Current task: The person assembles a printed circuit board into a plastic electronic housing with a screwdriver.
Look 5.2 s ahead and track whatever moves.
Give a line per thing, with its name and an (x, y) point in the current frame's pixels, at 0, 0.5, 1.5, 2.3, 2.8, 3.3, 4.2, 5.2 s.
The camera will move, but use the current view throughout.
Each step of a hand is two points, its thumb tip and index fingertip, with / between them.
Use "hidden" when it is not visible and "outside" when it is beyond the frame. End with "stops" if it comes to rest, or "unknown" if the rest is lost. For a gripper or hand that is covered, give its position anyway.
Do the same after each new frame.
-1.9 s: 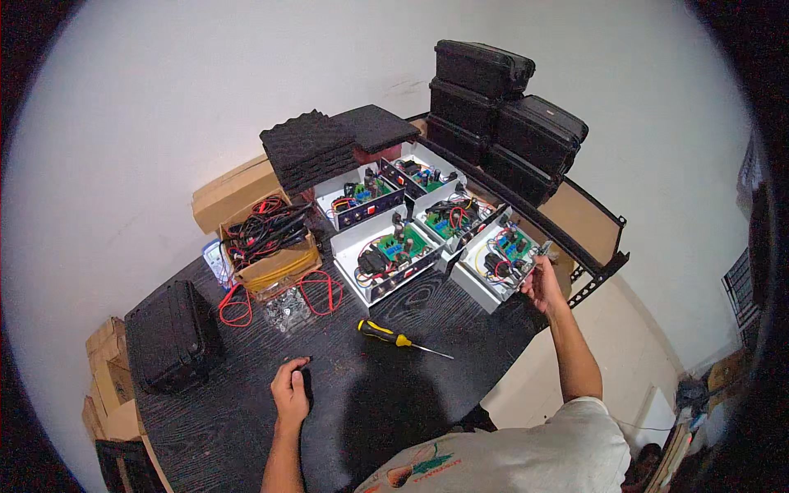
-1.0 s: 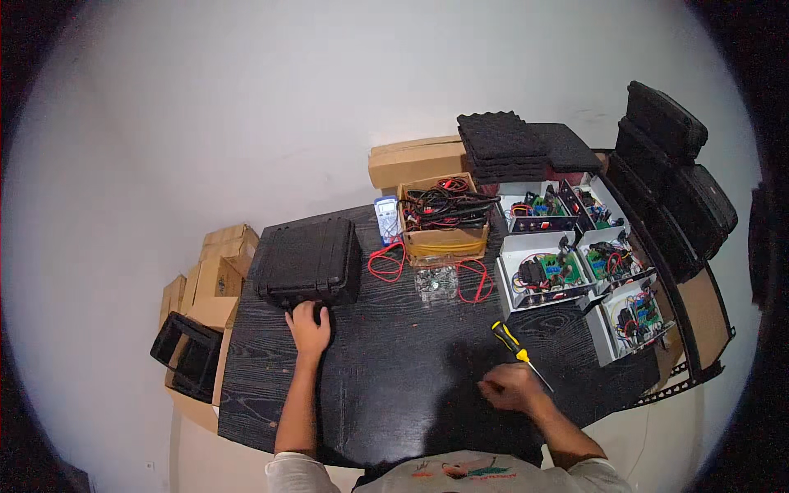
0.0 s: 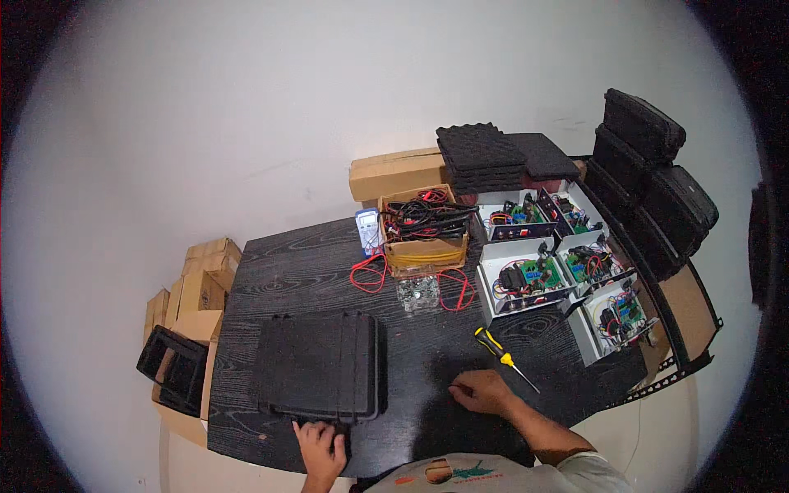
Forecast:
black hard carrying case: (320, 366) (320, 370) (372, 364) (363, 341) (371, 319) stops
egg-crate foam sheet: hidden hidden hidden (374, 362) (374, 362) (374, 362) (461, 109) (476, 140)
left hand: (341, 436)/(334, 431) (289, 405)/(252, 373) (350, 424)/(324, 388) (269, 237)/(271, 223) (314, 282)/(299, 262) (316, 286)/(301, 266) (294, 285)/(302, 265) (299, 288)/(303, 266)
right hand: (453, 391)/(457, 388) (388, 417)/(371, 386) (402, 416)/(380, 392) (429, 350)/(432, 321) (446, 358)/(421, 344) (445, 353)/(419, 348) (509, 158)/(515, 157) (492, 143)/(511, 155)

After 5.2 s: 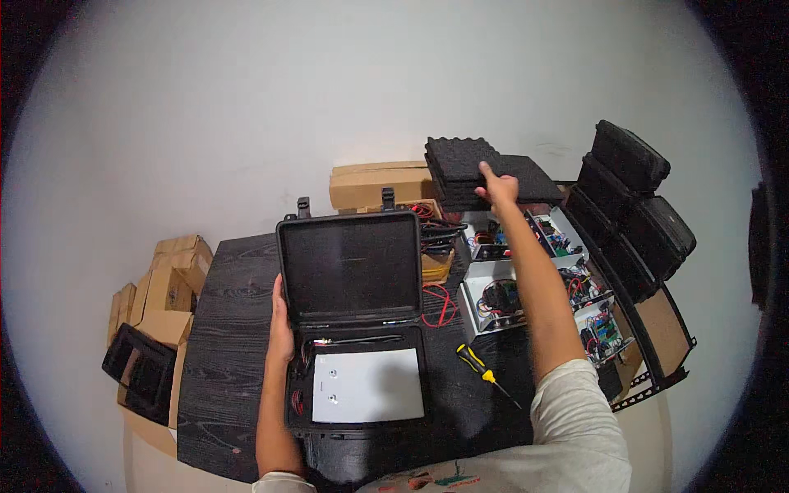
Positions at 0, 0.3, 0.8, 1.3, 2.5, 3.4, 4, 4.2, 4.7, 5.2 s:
black rods with metal connectors: (357, 340) (357, 340) (357, 340) (352, 342) (407, 196) hidden hidden hidden hidden hidden
coiled black cable with clips: (304, 357) (304, 357) (304, 357) hidden hidden hidden (334, 334) (351, 334) (356, 323) (372, 325)
left hand: (279, 296)/(282, 273) (285, 294)/(281, 272) (304, 308)/(274, 279) (313, 350)/(292, 349) (311, 355)/(294, 353) (310, 364)/(289, 356) (332, 334)/(327, 312) (334, 346)/(336, 315) (331, 324)/(327, 305) (319, 314)/(304, 293)
right hand: (483, 162)/(499, 176) (444, 223)/(447, 220) (390, 346)/(386, 338) (385, 354)/(387, 341) (443, 216)/(437, 194) (424, 251)/(414, 234) (347, 347)/(330, 307) (356, 326)/(346, 319) (383, 334)/(364, 307) (391, 320)/(382, 312)

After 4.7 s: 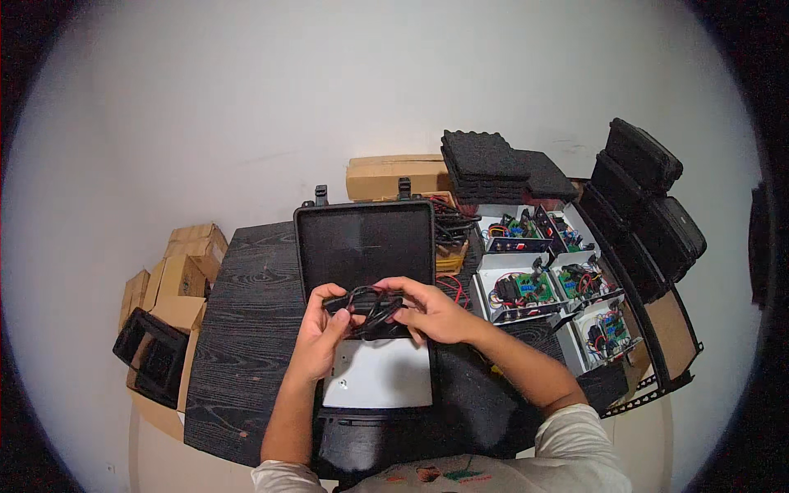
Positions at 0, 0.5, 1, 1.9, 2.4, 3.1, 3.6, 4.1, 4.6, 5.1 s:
coiled black cable with clips: (370, 309) (386, 312) (381, 309) (391, 320) (401, 307) (400, 311) (466, 114) (413, 195) (426, 197) (426, 197)
left hand: (345, 309)/(342, 290) (334, 299)/(320, 278) (359, 316)/(351, 299) (355, 314)/(348, 300) (343, 302)/(343, 288) (375, 324)/(372, 292) (397, 355)/(398, 318) (346, 352)/(331, 334) (330, 358)/(308, 355) (324, 363)/(298, 350)
right hand: (396, 320)/(378, 294) (404, 307)/(395, 300) (415, 286)/(393, 286) (404, 303)/(400, 294) (433, 271)/(390, 284) (442, 280)/(416, 297) (474, 90)/(450, 107) (416, 198)/(419, 194) (438, 247)/(443, 244) (432, 279)/(420, 263)

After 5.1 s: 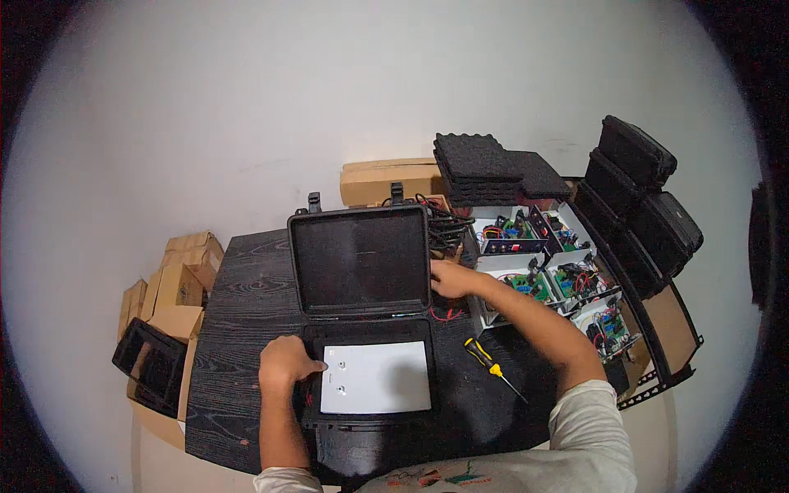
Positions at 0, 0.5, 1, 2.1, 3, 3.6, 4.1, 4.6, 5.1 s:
coiled red and black wire: (308, 398) (308, 398) (308, 398) (373, 254) (453, 153) (435, 185) (424, 203) stops
left hand: (322, 370)/(296, 358) (313, 372)/(297, 360) (310, 348)/(299, 346) (306, 311)/(300, 316) (351, 332)/(347, 332) stops
right hand: (428, 284)/(414, 268) (442, 219)/(450, 226) (426, 194)/(427, 185) (392, 242)/(380, 231) (461, 139)/(451, 131) (433, 174)/(431, 191) (433, 147)/(420, 153) (423, 199)/(415, 180) (438, 189)/(433, 178)

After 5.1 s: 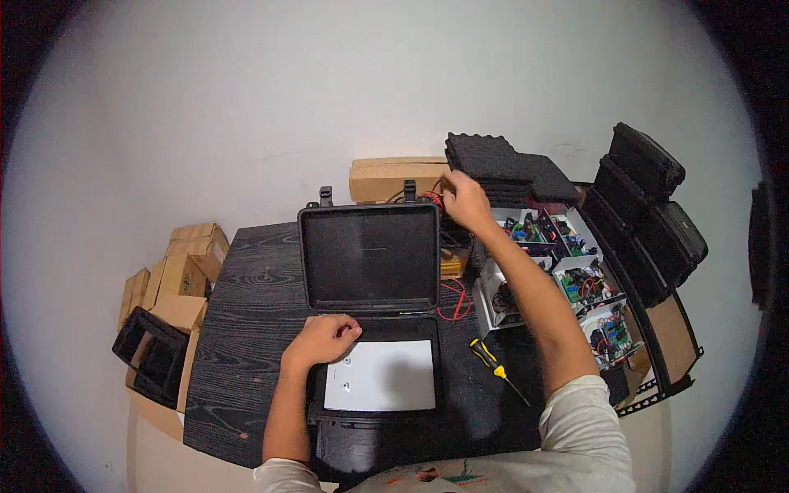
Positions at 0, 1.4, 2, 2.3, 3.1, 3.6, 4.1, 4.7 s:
closed white electronic housing: (380, 376) (373, 361) (506, 373) (510, 396) (501, 404) stops
black foam frame insert: (378, 334) (378, 334) (378, 334) (378, 334) (371, 366) (331, 358) (136, 329) (143, 341)
left hand: (358, 330)/(355, 327) (297, 350)/(321, 331) (335, 359)/(320, 333) (338, 352)/(322, 321) (325, 343)/(318, 321) (258, 314)/(245, 295) (100, 341)/(93, 341) (128, 359)/(114, 354)
right hand: (450, 188)/(446, 176) (360, 344)/(357, 306) (505, 355)/(494, 312) (493, 387)/(481, 356) (470, 407)/(459, 381) (476, 406)/(467, 380) stops

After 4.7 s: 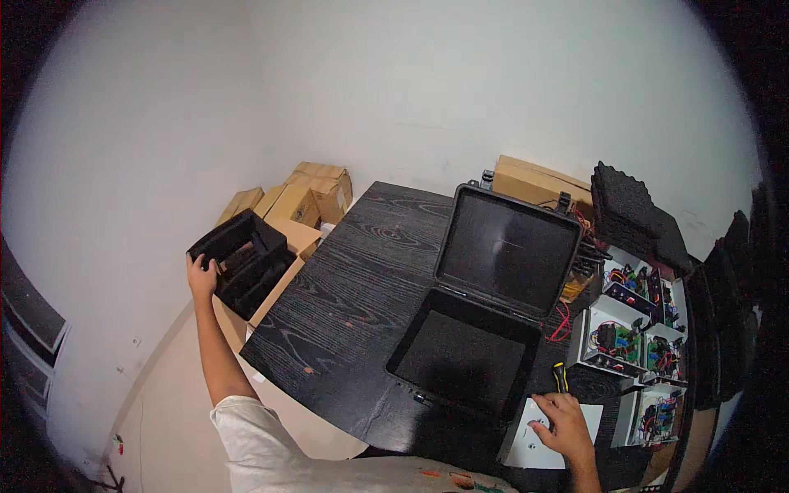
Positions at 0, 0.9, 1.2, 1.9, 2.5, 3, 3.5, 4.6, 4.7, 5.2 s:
black hard carrying case: (488, 304) (488, 304) (488, 304) (488, 304) (488, 304) (488, 304) (488, 304) (473, 344) (470, 350) (468, 353)
flat black foam sheet: (461, 359) (460, 364) (460, 361) (505, 319) (699, 211) (665, 235) (682, 241) stops
left hand: (214, 261)/(201, 252) (469, 341)/(473, 326) (461, 336)/(465, 319) (445, 315)/(441, 268) (445, 333)/(447, 309) (443, 335)/(445, 314) (446, 327)/(448, 308) (359, 306)/(398, 290) (367, 328)/(398, 297) (403, 408)/(403, 331)
right hand: (532, 427)/(537, 399) (480, 360)/(494, 346) (475, 351)/(492, 334) (545, 355)/(550, 347) (698, 245)/(703, 251) (677, 254)/(685, 259) (615, 239)/(616, 230) (549, 381)/(547, 355) (533, 409)/(526, 382) (484, 431)/(510, 371)

